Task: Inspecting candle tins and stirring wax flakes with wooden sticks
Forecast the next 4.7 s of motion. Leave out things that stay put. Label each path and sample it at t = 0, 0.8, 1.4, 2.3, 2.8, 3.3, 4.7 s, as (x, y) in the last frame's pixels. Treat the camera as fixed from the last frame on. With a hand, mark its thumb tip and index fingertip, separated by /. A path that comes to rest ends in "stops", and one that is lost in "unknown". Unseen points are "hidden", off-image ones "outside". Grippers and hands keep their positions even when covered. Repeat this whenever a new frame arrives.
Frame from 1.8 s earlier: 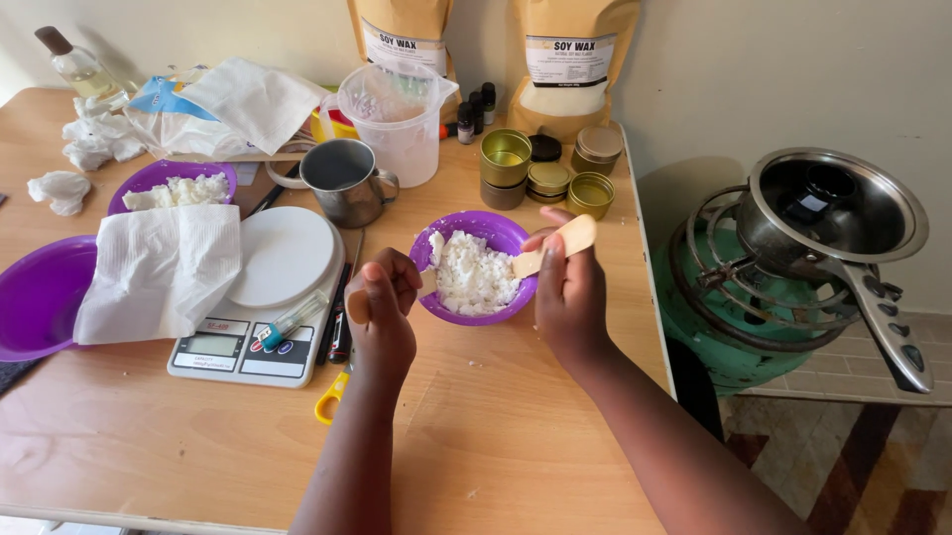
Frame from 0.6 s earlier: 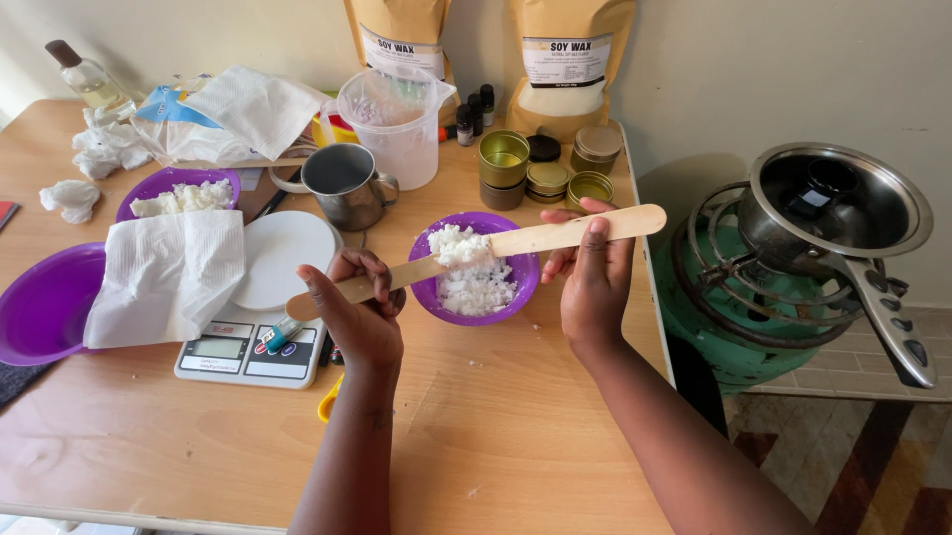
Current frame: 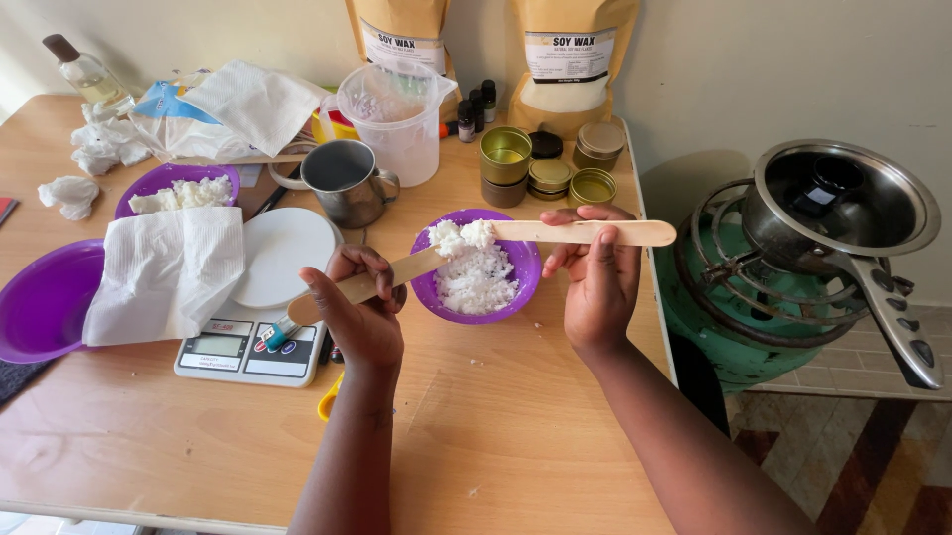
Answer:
pale wooden stirring stick: (577, 232) (537, 273) (525, 280) (518, 288) (511, 298) (520, 287) (501, 311)
left hand: (295, 272)/(378, 266) (322, 264)/(400, 268) (298, 266)/(380, 259) (293, 267)/(376, 261) (296, 266)/(379, 263) (283, 269)/(372, 261) (300, 263)/(383, 260)
right hand: (612, 230)/(588, 215) (545, 283)/(537, 260) (524, 288)/(503, 278) (520, 295)/(495, 287) (514, 309)/(486, 303) (522, 293)/(492, 283) (502, 322)/(471, 320)

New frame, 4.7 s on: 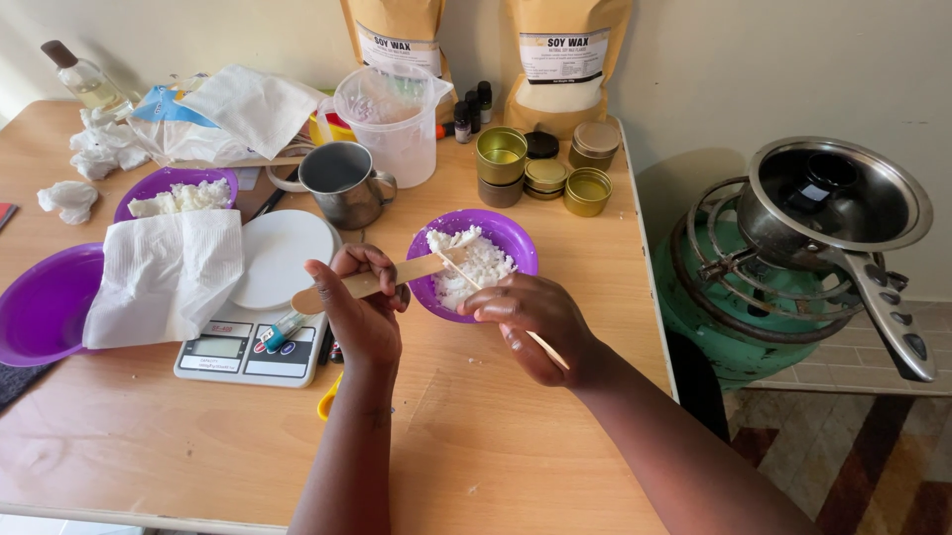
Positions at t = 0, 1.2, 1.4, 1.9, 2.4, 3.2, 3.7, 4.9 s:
wooden stirring stick: (381, 278) (401, 275) (401, 277) (374, 278) (388, 280) (390, 285) (391, 290) (399, 290)
pale wooden stirring stick: (501, 309) (510, 308) (518, 306) (533, 269) (543, 257) (552, 256) (552, 259) (551, 248)
left hand: (302, 265)/(384, 261) (322, 255)/(392, 261) (324, 257)/(393, 263) (285, 261)/(359, 265) (301, 262)/(376, 267) (313, 274)/(389, 280) (339, 275)/(400, 282) (331, 292)/(406, 284)
right hand: (503, 320)/(472, 319) (500, 316)/(468, 310) (503, 304)/(475, 299) (535, 272)/(523, 262) (554, 254)/(552, 245) (566, 248)/(561, 239) (569, 251)/(560, 245) (571, 231)/(545, 227)

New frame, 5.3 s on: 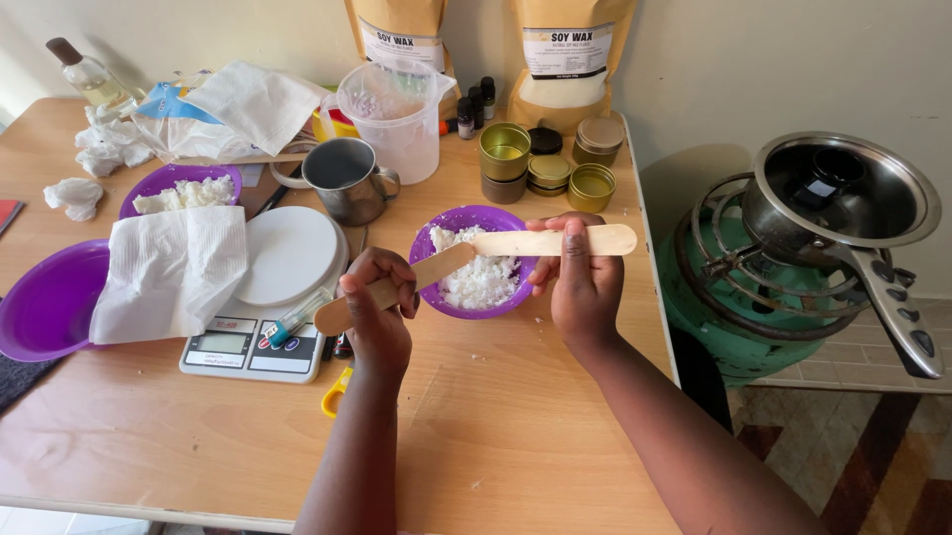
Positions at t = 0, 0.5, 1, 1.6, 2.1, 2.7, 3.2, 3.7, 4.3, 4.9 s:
wooden stirring stick: (399, 284) (386, 286) (387, 284) (389, 285) (379, 285) (386, 285) (385, 288) (398, 293) (389, 286) (391, 288)
left hand: (337, 282)/(409, 277) (322, 283)/(397, 276) (324, 280)/(398, 275) (314, 287)/(395, 277) (310, 280)/(389, 276) (312, 282)/(397, 280) (298, 296)/(394, 284) (365, 292)/(423, 288) (321, 288)/(402, 281) (322, 291)/(403, 283)
right hand: (579, 228)/(551, 230) (586, 224)/(561, 228) (580, 228)/(555, 235) (571, 229)/(546, 238) (588, 227)/(562, 232) (589, 226)/(563, 232) (582, 227)/(559, 234) (589, 227)/(563, 235) (575, 234)/(551, 242) (568, 251)/(543, 252)

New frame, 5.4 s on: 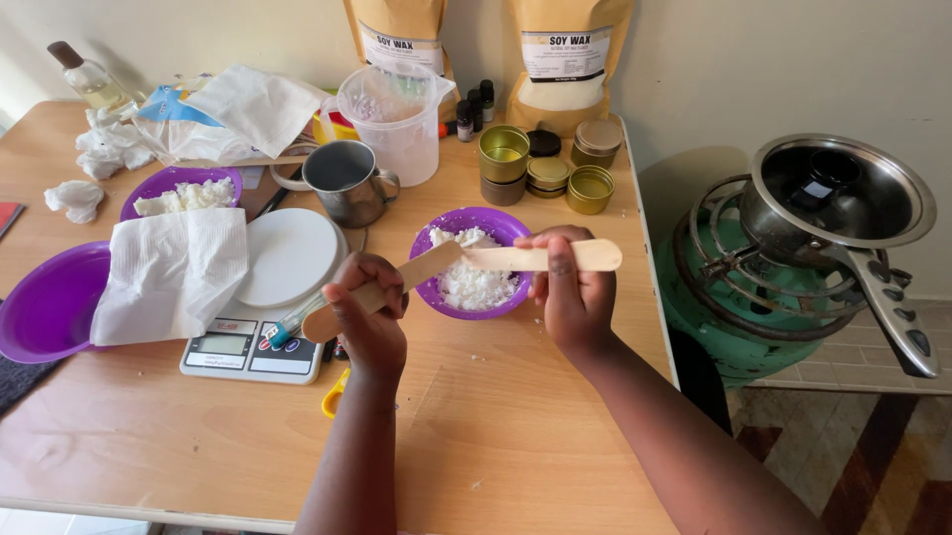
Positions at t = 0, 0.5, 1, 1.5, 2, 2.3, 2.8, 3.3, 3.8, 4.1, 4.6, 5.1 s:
wooden stirring stick: (387, 287) (386, 282) (407, 298) (389, 279) (402, 274) (389, 272) (390, 275) (392, 277) (396, 274) (400, 274) (374, 256) (380, 252)
pale wooden stirring stick: (540, 257) (541, 253) (519, 260) (555, 245) (539, 247) stops
left hand: (321, 295)/(397, 281) (308, 284)/(391, 277) (360, 305)/(426, 294) (300, 282)/(387, 271) (379, 245)/(392, 243) (376, 239)/(359, 244) (384, 253)/(387, 255) (397, 263)/(394, 267) (398, 264)/(394, 269) (397, 265)/(391, 275) (344, 255)/(359, 237) (359, 249)/(386, 255)
right hand: (560, 244)/(538, 251) (560, 244)/(538, 248) (528, 259)/(513, 261) (584, 221)/(565, 226) (556, 221)/(568, 226) (583, 241)/(593, 245) (744, 358)/(781, 345) (749, 306)/(767, 324) (748, 299)/(759, 305) (754, 302)/(770, 298) (729, 310)/(754, 320) (641, 310)/(637, 286)

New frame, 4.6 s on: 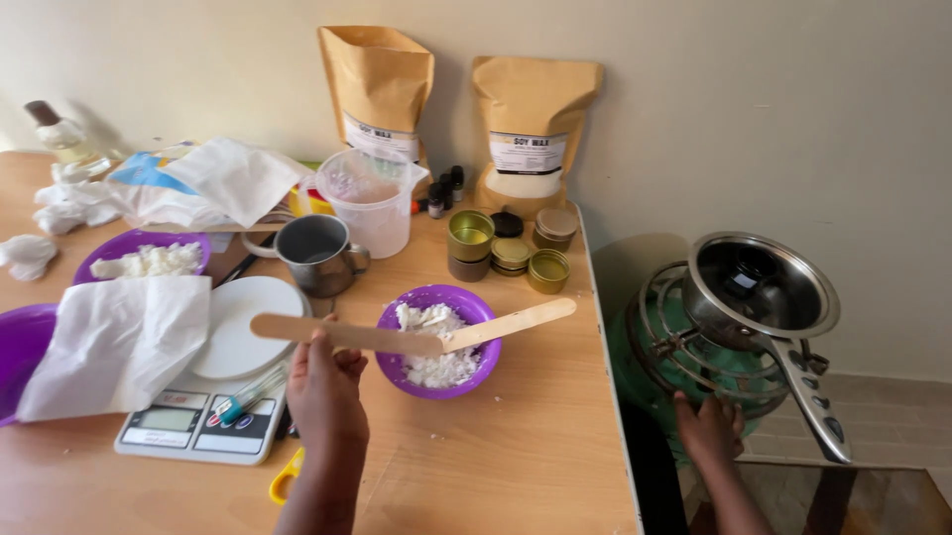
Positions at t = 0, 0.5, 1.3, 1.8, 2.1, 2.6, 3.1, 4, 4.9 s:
wooden stirring stick: (348, 336) (355, 332) (372, 334) (343, 327) (346, 328) (344, 329) (319, 328) (397, 338) (369, 337)
pale wooden stirring stick: (503, 325) (503, 325) (503, 325) (503, 325) (503, 325) (503, 325) (503, 325) (521, 336) (525, 358)
left hand: (318, 334)/(334, 316) (334, 329)/(360, 335) (356, 337)/(360, 339) (329, 333)/(334, 338) (335, 333)/(343, 338) (330, 334)/(340, 338) (301, 339)/(306, 345) (374, 335)/(369, 336) (351, 343)/(345, 335)
right hand: (682, 391)/(705, 401) (601, 396)/(597, 371) (493, 419)/(489, 415) (455, 385)/(463, 385) (448, 434)/(421, 435) (448, 457)/(442, 460) (462, 370)/(456, 363) (532, 355)/(519, 322) (499, 366)/(503, 337)

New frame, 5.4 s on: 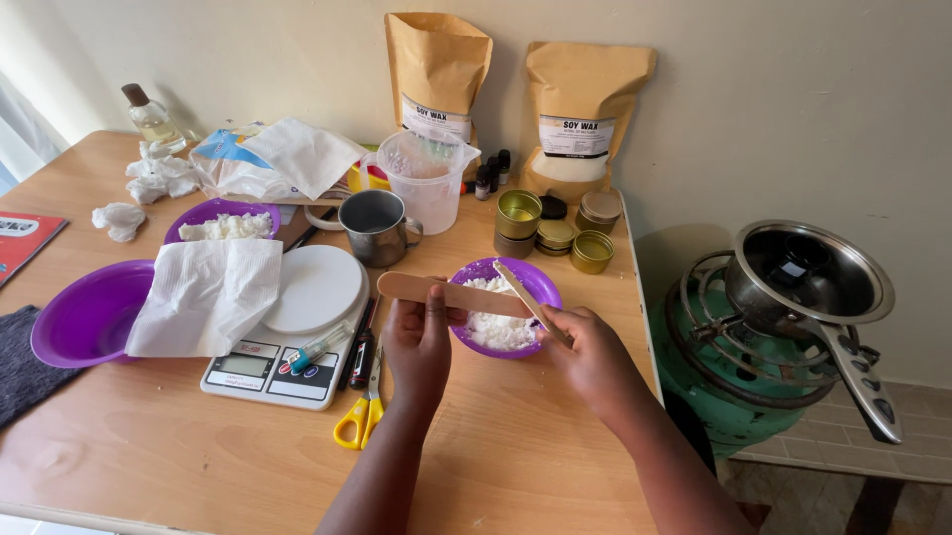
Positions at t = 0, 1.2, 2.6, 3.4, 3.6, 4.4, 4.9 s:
wooden stirring stick: (457, 296) (422, 290) (426, 289) (448, 292) (441, 292) (433, 293) (424, 291)
pale wooden stirring stick: (537, 309) (548, 352) (553, 352) (533, 351) (538, 348) (547, 357) (546, 357)
left hand: (433, 289)/(442, 285) (395, 284)/(406, 291) (392, 294)/(392, 299) (415, 297)/(420, 297) (411, 300)/(427, 298) (404, 299)/(421, 298) (389, 300)/(402, 298)
right hand: (537, 334)/(537, 307) (552, 372)/(540, 350) (547, 362)/(537, 344) (534, 357)/(519, 338) (540, 350)/(524, 363) (549, 350)/(534, 364) (551, 362)/(536, 335)

